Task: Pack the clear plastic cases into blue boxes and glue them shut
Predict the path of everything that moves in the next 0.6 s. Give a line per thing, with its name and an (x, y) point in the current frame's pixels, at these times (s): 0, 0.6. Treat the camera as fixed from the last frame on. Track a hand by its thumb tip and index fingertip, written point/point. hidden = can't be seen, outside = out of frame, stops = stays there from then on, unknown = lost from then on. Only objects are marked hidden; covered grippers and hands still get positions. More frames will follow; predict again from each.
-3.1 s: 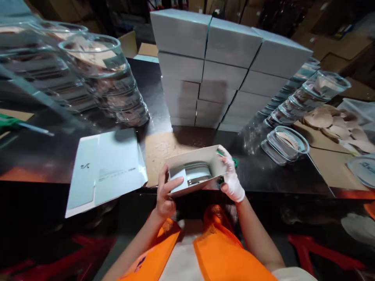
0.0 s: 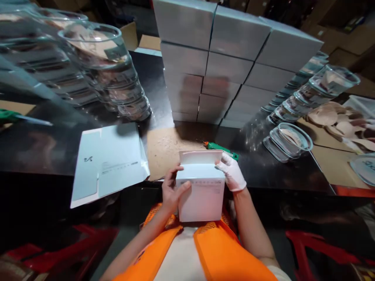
left hand: (188, 179)/(179, 168) (190, 182)/(187, 181)
right hand: (214, 162)/(211, 156) (213, 186)/(209, 176)

